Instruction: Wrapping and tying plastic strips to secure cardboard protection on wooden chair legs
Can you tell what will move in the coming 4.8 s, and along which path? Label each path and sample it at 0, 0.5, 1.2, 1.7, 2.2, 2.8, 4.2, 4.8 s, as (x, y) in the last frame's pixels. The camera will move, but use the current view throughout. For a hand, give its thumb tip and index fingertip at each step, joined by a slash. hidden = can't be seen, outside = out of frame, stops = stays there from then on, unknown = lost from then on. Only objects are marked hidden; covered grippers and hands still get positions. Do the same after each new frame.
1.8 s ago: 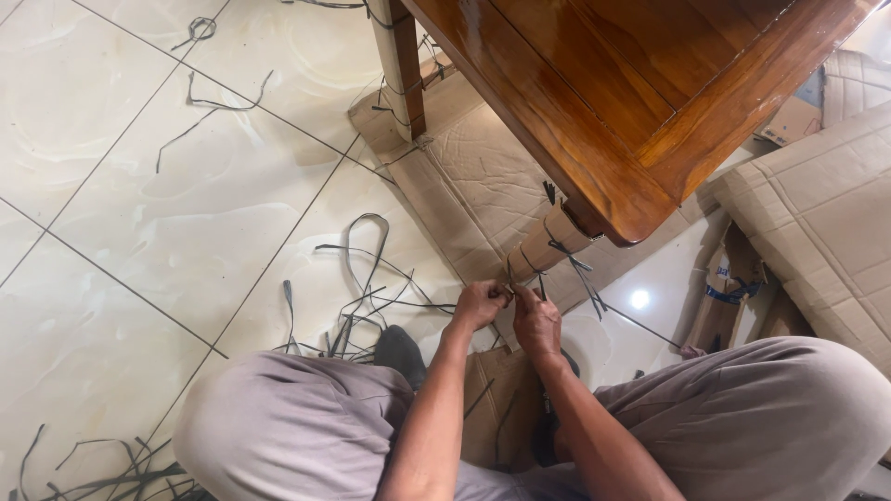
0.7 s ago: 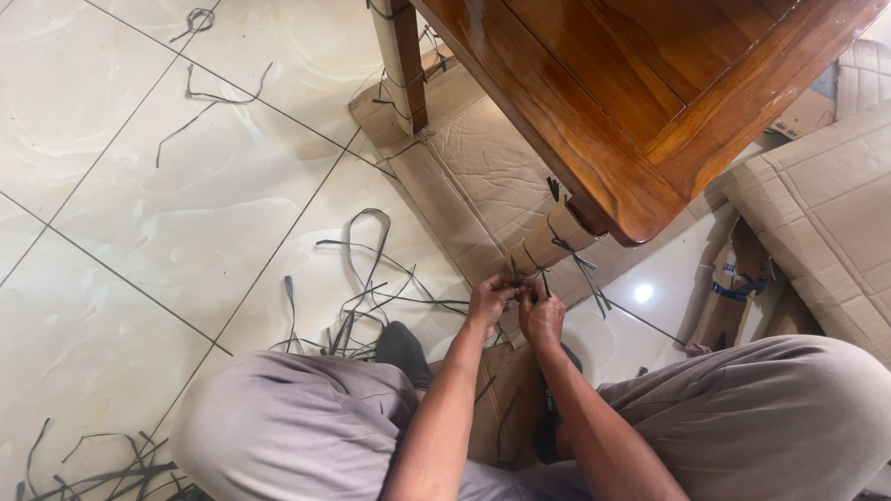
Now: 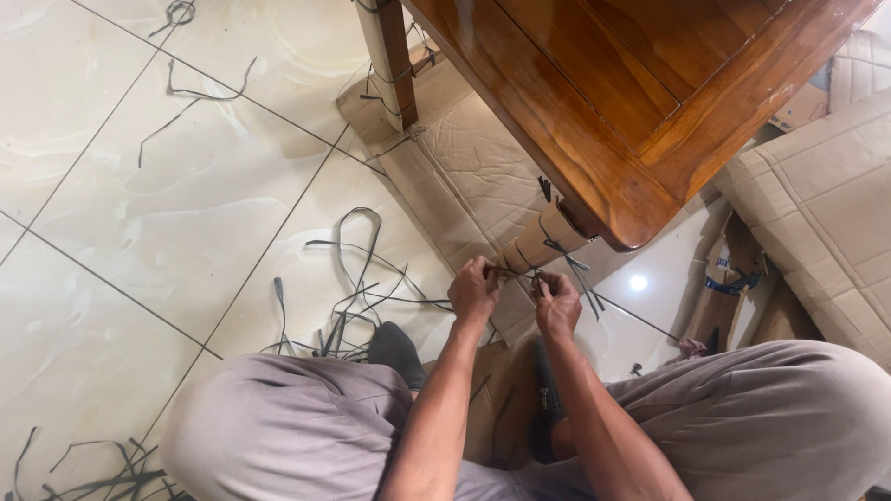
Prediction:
left hand: (495, 273)/(495, 272) (503, 280)/(504, 275) (506, 278)/(517, 285) (504, 284)/(514, 287) (523, 294)/(517, 291) (512, 301)/(513, 293) (507, 286)/(505, 292) (511, 285)/(513, 289)
right hand: (538, 282)/(538, 276) (528, 295)/(523, 283) (534, 276)/(530, 287) (537, 286)/(530, 286) (522, 301)/(521, 295) (512, 291)/(521, 286) stops

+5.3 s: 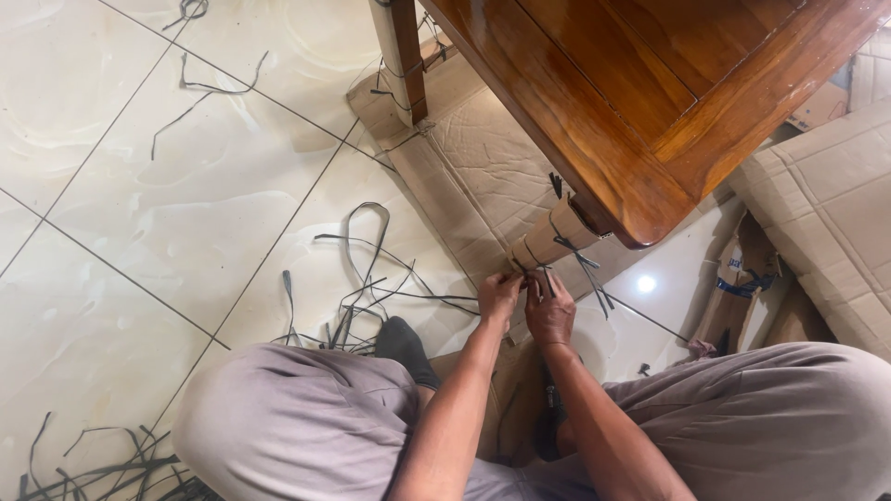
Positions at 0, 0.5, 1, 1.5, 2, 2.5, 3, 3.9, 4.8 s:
black plastic strip: (528, 274) (526, 274) (527, 271) (527, 272) (527, 272) (526, 271) (528, 270) (527, 274) (549, 267)
left hand: (523, 273)/(523, 278) (521, 272)/(519, 280) (520, 273)/(521, 278) (523, 277)/(522, 271) (523, 275)/(521, 274) (519, 272)/(519, 270) (514, 269)/(513, 268) (519, 269)/(516, 271) (495, 231)/(496, 226)
right hand: (532, 277)/(526, 277) (527, 280)/(527, 280) (529, 276)/(529, 276) (530, 279)/(528, 274) (532, 274)/(531, 274) (535, 276)/(536, 280) (541, 278)/(540, 285) (531, 284)/(529, 283) (618, 257)/(615, 255)

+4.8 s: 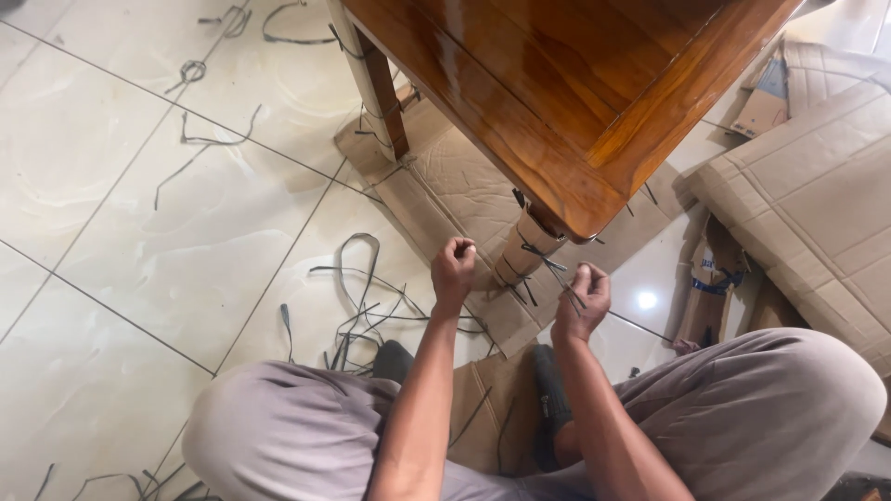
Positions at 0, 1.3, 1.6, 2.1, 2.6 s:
glossy wooden chair: (564, 67) (574, 12) (562, 7) (549, 5) outside
left hand: (473, 250)/(474, 246) outside outside outside outside
right hand: (586, 266)/(584, 265) (616, 156)/(684, 129) (582, 176)/(656, 133) (594, 183)/(634, 127) (647, 167)/(687, 98)

